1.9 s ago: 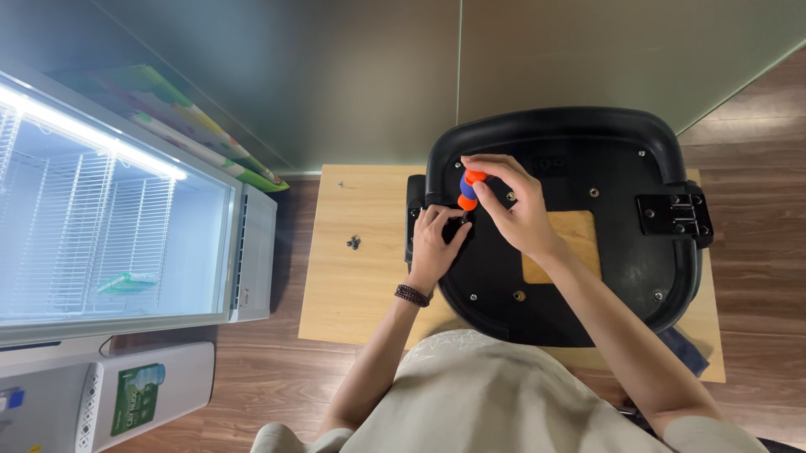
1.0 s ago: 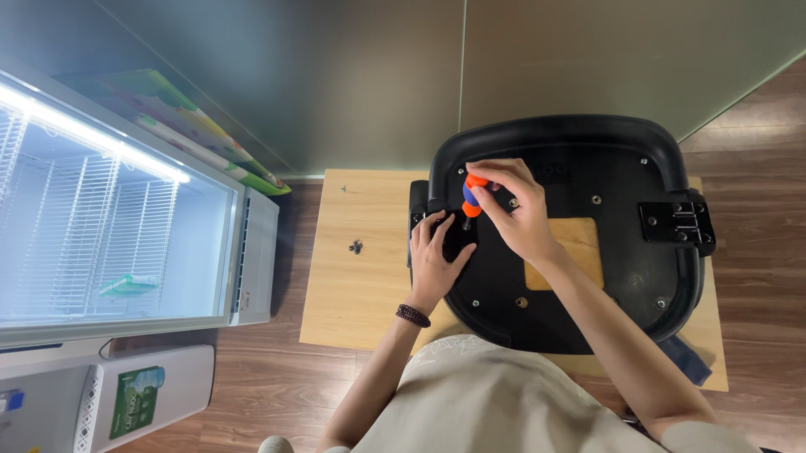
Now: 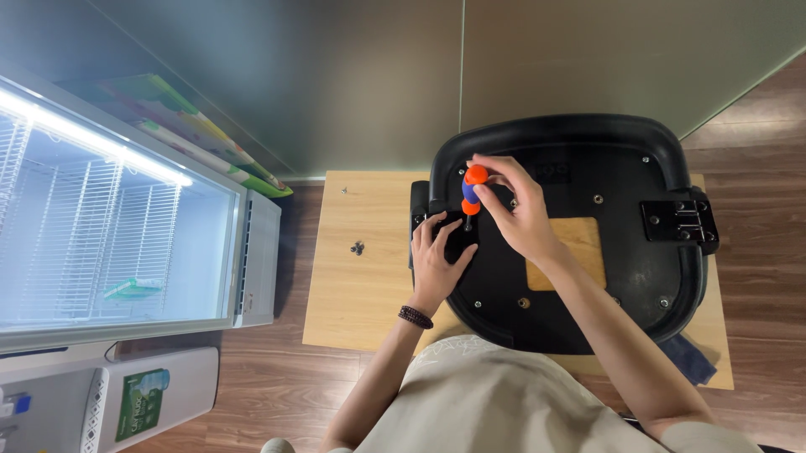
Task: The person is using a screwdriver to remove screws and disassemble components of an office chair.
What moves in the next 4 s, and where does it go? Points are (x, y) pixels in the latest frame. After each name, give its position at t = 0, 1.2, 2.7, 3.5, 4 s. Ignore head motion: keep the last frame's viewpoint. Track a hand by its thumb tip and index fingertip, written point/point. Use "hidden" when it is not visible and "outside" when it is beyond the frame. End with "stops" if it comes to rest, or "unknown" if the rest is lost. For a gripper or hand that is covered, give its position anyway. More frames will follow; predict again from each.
orange and blue screwdriver: (472, 195) (474, 195) (474, 200) (487, 201) (500, 239)
left hand: (474, 248)/(459, 221) (474, 248)/(460, 223) (473, 233)/(464, 220) (462, 225)/(455, 218) (389, 240)/(394, 231)
right hand: (476, 187)/(473, 160) (477, 186)/(471, 162) (481, 194)/(470, 168) (512, 174)/(503, 149) (502, 198)/(488, 190)

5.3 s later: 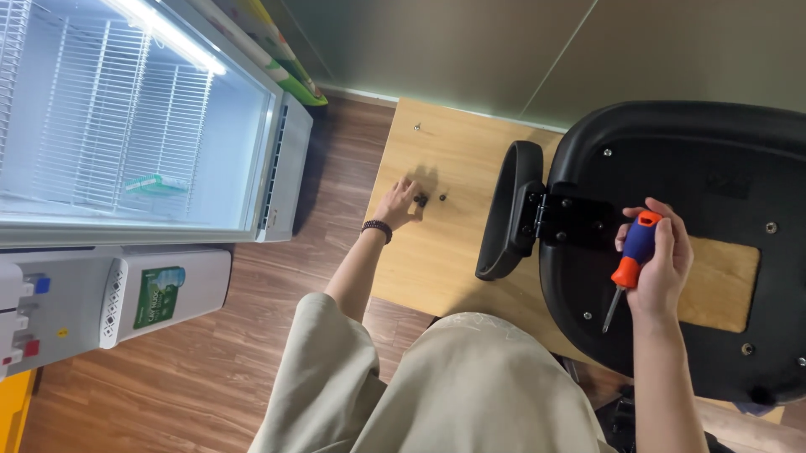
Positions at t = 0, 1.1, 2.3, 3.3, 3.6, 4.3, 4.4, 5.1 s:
orange and blue screwdriver: (631, 259) (629, 263) (632, 263) (635, 272) (637, 270) (639, 259) (641, 258) (607, 175)
bunch of dark screws: (421, 199) (421, 201) (426, 207) (408, 173) (409, 178) stops
left hand: (419, 219)/(418, 186) (417, 191)/(419, 191) (432, 216)/(438, 196) (416, 181)/(411, 175) (420, 187)/(410, 166) (493, 217)/(480, 200) (554, 244)/(536, 208) (569, 252)/(502, 207)
right hand: (666, 219)/(644, 205) (662, 223)/(640, 210) (665, 224)/(642, 211) (670, 234)/(649, 220) (671, 232)/(651, 219) (691, 226)/(671, 210) (691, 222)/(670, 202) (603, 164)/(609, 137)

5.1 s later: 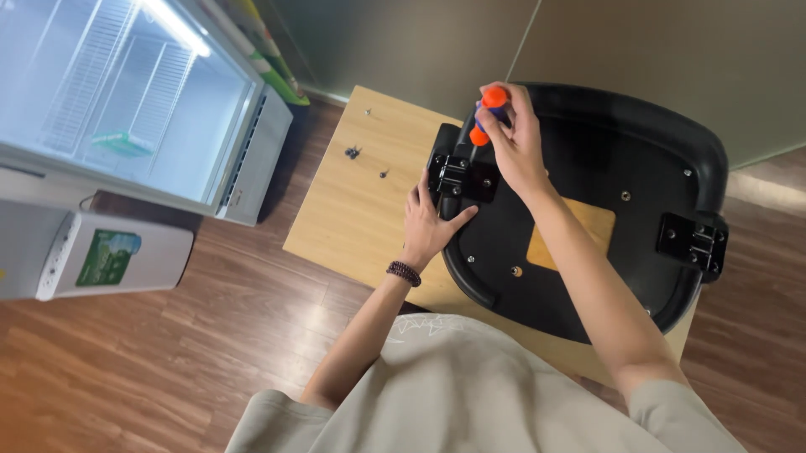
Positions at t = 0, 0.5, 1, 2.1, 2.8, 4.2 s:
orange and blue screwdriver: (485, 123) (485, 116) (484, 127) (463, 128) (454, 137) (474, 151)
left hand: (474, 213)/(421, 169) (472, 213)/(419, 166) (471, 220)/(442, 176) (470, 228)/(452, 211) stops
right hand: (481, 112)/(486, 90) (482, 106)/(488, 82) (484, 112)/(496, 91) (446, 124)/(469, 107) (439, 143)/(460, 122) (474, 158)/(487, 133)

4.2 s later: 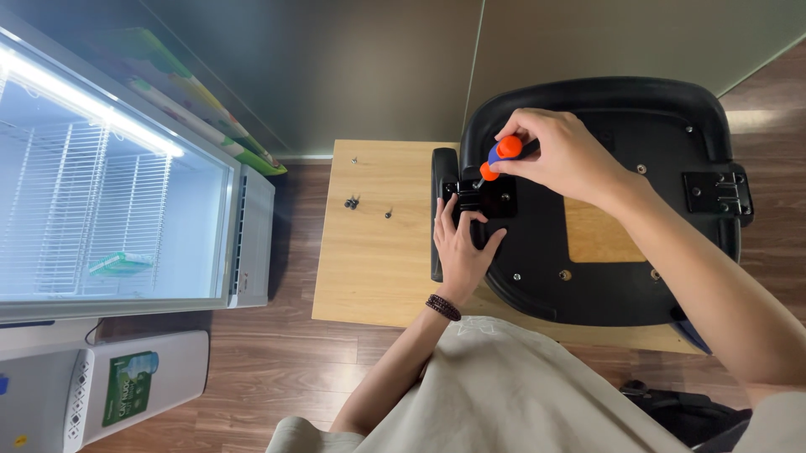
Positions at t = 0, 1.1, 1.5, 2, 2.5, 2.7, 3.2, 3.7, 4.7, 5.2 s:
right hand: (498, 168)/(503, 141) (497, 162)/(503, 135) (493, 160)/(499, 136) (493, 160)/(497, 135) (493, 158)/(497, 132) (494, 157)/(496, 131) (488, 176)/(497, 147) (491, 175)/(502, 145) (476, 180)/(502, 151) (471, 178)/(502, 151)

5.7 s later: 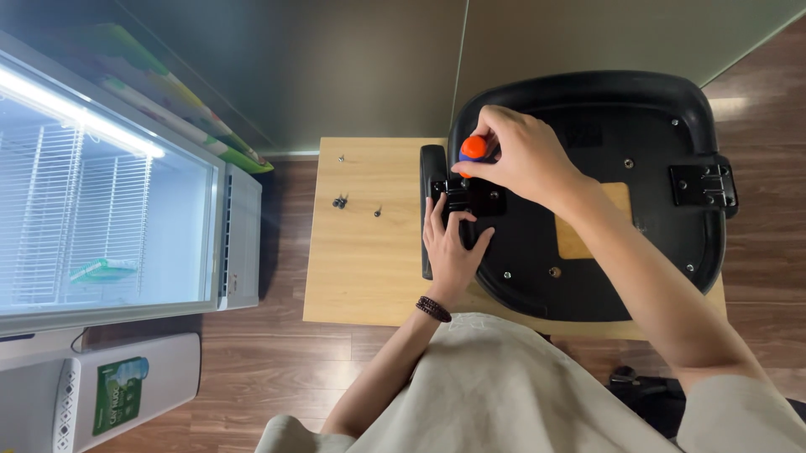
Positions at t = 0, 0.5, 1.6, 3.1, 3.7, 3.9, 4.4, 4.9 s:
orange and blue screwdriver: (470, 160) (475, 151) (455, 152) (464, 153) (467, 148) (474, 154) stops
right hand: (458, 172)/(487, 142) (469, 161)/(478, 131) (440, 165)/(438, 121) (455, 150)/(450, 122) (464, 139)/(461, 117) (456, 158)/(476, 135) (456, 153)/(462, 122) (456, 153)/(462, 130)

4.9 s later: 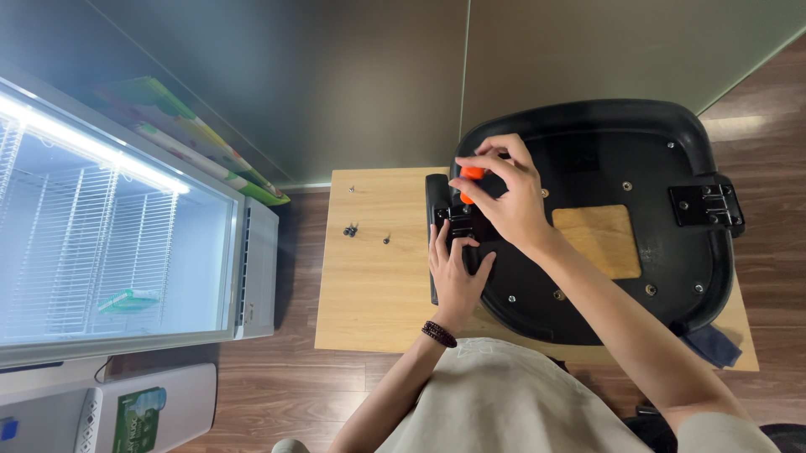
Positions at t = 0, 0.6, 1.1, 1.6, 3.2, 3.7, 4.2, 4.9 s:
right hand: (455, 183)/(460, 161) (458, 181)/(465, 159) (466, 177)/(466, 162) (470, 172)/(468, 156) (461, 174)/(481, 172) (481, 176)/(481, 176) (469, 175)/(476, 161) (476, 173)/(470, 156)

